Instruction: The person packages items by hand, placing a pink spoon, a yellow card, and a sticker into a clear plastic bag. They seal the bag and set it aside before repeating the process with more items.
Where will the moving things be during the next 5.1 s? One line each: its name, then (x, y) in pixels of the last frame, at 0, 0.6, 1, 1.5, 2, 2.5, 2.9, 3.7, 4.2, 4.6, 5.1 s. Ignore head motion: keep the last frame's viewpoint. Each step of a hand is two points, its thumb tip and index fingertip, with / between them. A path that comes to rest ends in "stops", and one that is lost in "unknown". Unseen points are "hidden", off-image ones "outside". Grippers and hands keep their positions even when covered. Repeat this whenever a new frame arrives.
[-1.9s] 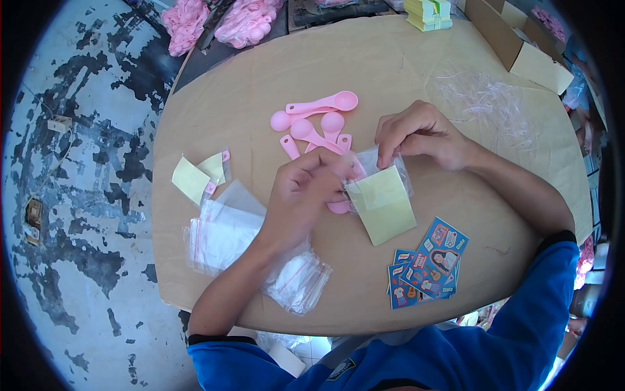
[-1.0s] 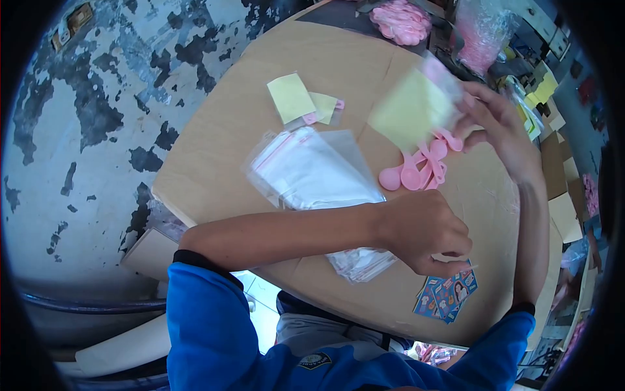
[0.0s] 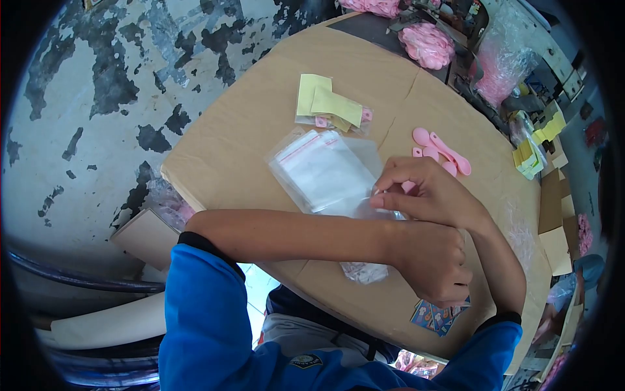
clear plastic bag: (337, 174) (494, 170) (458, 176) (451, 197) (455, 167) (437, 141) (446, 149) (460, 161) (474, 198) (464, 178) (453, 171)
blue sticker card with yellow back: (447, 315) (447, 315) (447, 315) (433, 292) (441, 266) (480, 195) (476, 197) (469, 192) (466, 196) (450, 168) (443, 160)
pink plastic spoon: (432, 154) (432, 154) (432, 154) (432, 154) hidden hidden hidden hidden hidden hidden (444, 187)
left hand: (452, 293)/(444, 279) (498, 203)/(484, 207) (469, 169)/(470, 176) (468, 187)/(463, 177) (471, 185)/(466, 174) (467, 173)/(456, 159) (471, 182)/(463, 165) (476, 163)/(476, 166) (498, 210)/(495, 196) (488, 197)/(479, 171) (473, 181)/(472, 148)
right hand: (380, 197)/(378, 199) (491, 201)/(489, 192) (478, 260)/(489, 236) (463, 293)/(459, 272) (463, 278)/(460, 265) (489, 200)/(478, 200) (485, 206)/(476, 201) (482, 207)/(469, 194) (485, 212)/(478, 211) (507, 194)/(487, 195) (460, 203)/(459, 192)

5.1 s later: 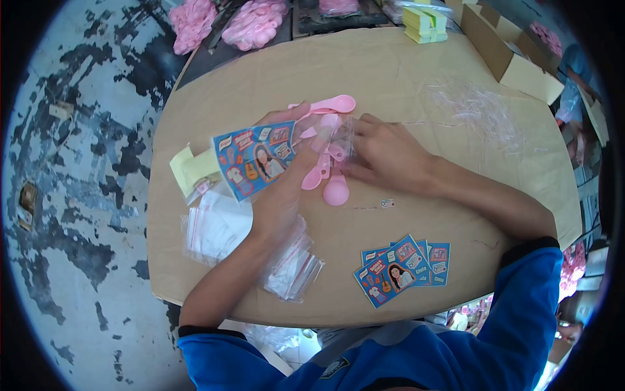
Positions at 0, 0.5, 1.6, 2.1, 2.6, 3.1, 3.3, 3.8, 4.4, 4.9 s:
clear plastic bag: (280, 153) (273, 138) (278, 141) (300, 140) (306, 141) (382, 102) (427, 143) (372, 139) (368, 187) (367, 210)
blue sticker card with yellow back: (257, 159) (248, 150) (249, 149) (269, 148) (273, 148) (351, 108) (415, 160) (385, 168) (372, 219) (366, 232)
pink plastic spoon: (334, 145) (375, 106) (396, 103) (371, 123) (352, 138) (408, 110) (431, 163) (365, 139) (359, 177) (359, 188)
left hand: (312, 139)/(288, 107) (261, 120)/(267, 105) (287, 123)/(271, 107) (326, 138)/(292, 103) (335, 149)/(311, 110) (341, 150)/(312, 111) (378, 197)/(334, 113) (379, 202)/(358, 134) (345, 162)/(366, 153) (344, 167)/(353, 140)
right hand: (348, 153)/(342, 142) (405, 85)/(399, 97) (401, 68)/(398, 85) (390, 86)/(384, 106) (380, 124)/(377, 98) (452, 62)/(448, 35) (440, 96)/(432, 64) (441, 117)/(401, 98) (376, 132)/(360, 103) (365, 152)/(360, 133)

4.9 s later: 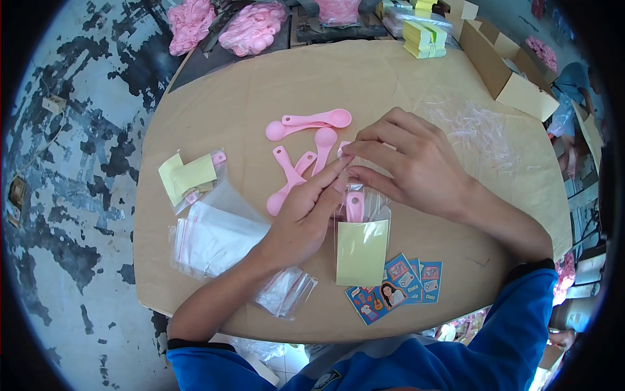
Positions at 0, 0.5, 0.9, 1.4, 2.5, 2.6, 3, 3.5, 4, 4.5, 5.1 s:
clear plastic bag: (362, 230) (361, 227) (353, 194) (357, 196) (351, 213) (353, 215) (354, 219) (386, 192) (152, 198) stops
blue sticker card with yellow back: (361, 252) (355, 257) (353, 224) (358, 226) (352, 223) (353, 224) (355, 227) (390, 202) (149, 196) stops
pink plastic spoon: (355, 207) (356, 210) (341, 181) (349, 182) (336, 184) (338, 184) (342, 185) (368, 163) (162, 202) stops
clear plastic bag: hidden hidden hidden hidden hidden hidden hidden hidden (214, 239) (226, 239) (316, 114)
left hand: (341, 186)/(351, 158) (349, 184)/(369, 168) (334, 166)/(341, 154) (332, 167)/(348, 165) (329, 175)/(348, 175) (330, 180)/(351, 180) (336, 188)/(346, 198) (360, 199)/(337, 171) (378, 267)/(353, 267) (379, 279)/(352, 276) (354, 216)/(356, 174)
right hand: (364, 171)/(360, 152) (387, 148)/(399, 143) (433, 101)/(428, 101) (363, 170)/(351, 163) (387, 174)/(371, 179) (392, 176)/(377, 183) (397, 181)/(387, 191) (378, 175)/(384, 181) (258, 221)/(265, 205) (262, 228)/(276, 224) (363, 159)/(357, 167)

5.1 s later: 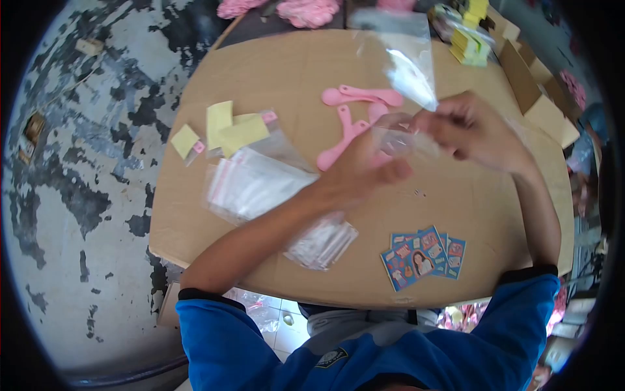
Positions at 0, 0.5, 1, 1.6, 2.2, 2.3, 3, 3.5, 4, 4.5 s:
clear plastic bag: (400, 78) (385, 147) (371, 126) (336, 107) (353, 113) (354, 112) (392, 140) (397, 155) (373, 113) (372, 115)
blue sticker card with yellow back: (414, 259) (410, 260) (403, 218) (422, 122) (410, 158) (409, 156) (403, 148) (387, 154) (337, 116) (337, 119)
pink plastic spoon: (339, 149) (339, 149) (339, 149) (339, 149) (339, 149) (339, 149) (339, 149) (339, 149) (339, 149) (441, 112)
left hand: (419, 167)/(416, 138) (388, 125)/(392, 124) (397, 129)/(391, 121) (378, 109)/(371, 101) (404, 130)/(399, 123) (399, 124)/(392, 116) (418, 144)/(412, 118) (425, 185)/(419, 147) (384, 113)/(369, 87) (394, 121)/(376, 88)
right hand: (427, 125)/(417, 133) (437, 244)/(430, 220) (424, 218)/(425, 212) (432, 129)/(420, 137) (422, 161)/(413, 159) (421, 161)/(412, 159) (420, 155)/(405, 156) (415, 151)/(408, 154) (412, 151)/(398, 136) (452, 121)/(447, 118)

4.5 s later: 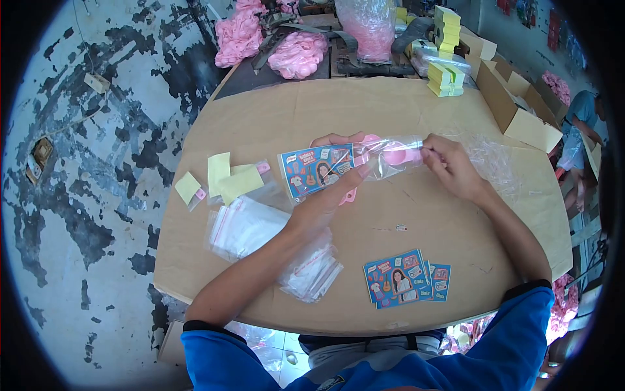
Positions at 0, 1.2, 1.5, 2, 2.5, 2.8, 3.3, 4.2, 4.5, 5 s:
clear plastic bag: (347, 164) (415, 151) (427, 165) (403, 204) (402, 199) (394, 218) (394, 225) (385, 213) (389, 223) (387, 227)
blue sticker card with yellow back: (317, 170) (390, 150) (409, 165) (395, 210) (400, 227) (393, 233) (393, 242) (381, 238) (386, 242) (384, 245)
pink plastic spoon: (405, 153) (433, 155) (447, 171) (409, 202) (405, 194) (398, 195) (398, 203) (389, 198) (398, 202) (396, 204)
left hand: (365, 168)/(349, 139) (348, 159)/(345, 143) (383, 189)/(375, 149) (407, 257)/(402, 167) (393, 205)/(401, 171) (375, 180)/(383, 169) (384, 194)/(384, 163) (370, 188)/(382, 161) (378, 193)/(387, 164) (379, 196)/(387, 171)
right hand: (426, 157)/(421, 154) (452, 158)/(449, 154) (455, 164)/(458, 169) (441, 206)/(437, 206) (410, 170)/(398, 159) (417, 165)/(414, 152) (398, 176)/(396, 161) (451, 122)/(457, 117) (402, 183)/(404, 170) (398, 179)/(402, 170)

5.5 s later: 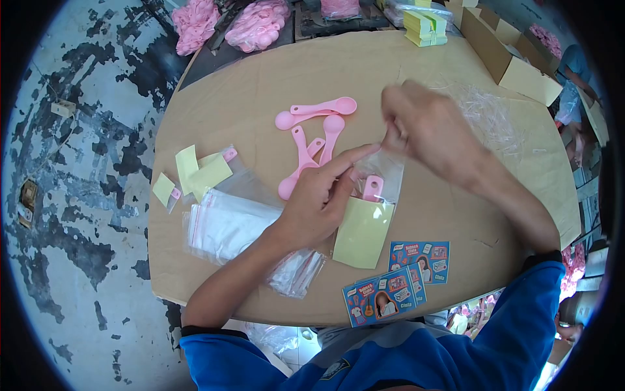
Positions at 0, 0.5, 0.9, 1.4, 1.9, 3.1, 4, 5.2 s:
clear plastic bag: (368, 210) (361, 180) (363, 188) (361, 175) (362, 171) (367, 203) (354, 169) (372, 199)
blue sticker card with yellow back: (363, 233) (363, 210) (365, 210) (365, 205) (365, 203) (367, 227) (355, 201) (373, 210)
pink plastic spoon: (373, 189) (357, 166) (359, 167) (358, 162) (357, 161) (365, 183) (347, 156) (368, 167)
left hand: (356, 174)/(370, 151) (348, 152)/(346, 124) (342, 154)/(352, 138) (351, 153)/(353, 137) (341, 147)/(353, 146) (354, 172)/(356, 134) (326, 137)/(343, 136) (355, 162)/(366, 151)
right hand: (394, 124)/(403, 111) (437, 101)/(429, 95) (373, 168)/(365, 120) (369, 163)/(362, 151) (369, 163)/(363, 154) (374, 136)/(369, 125) (449, 84)/(442, 82) (385, 165)/(368, 159)

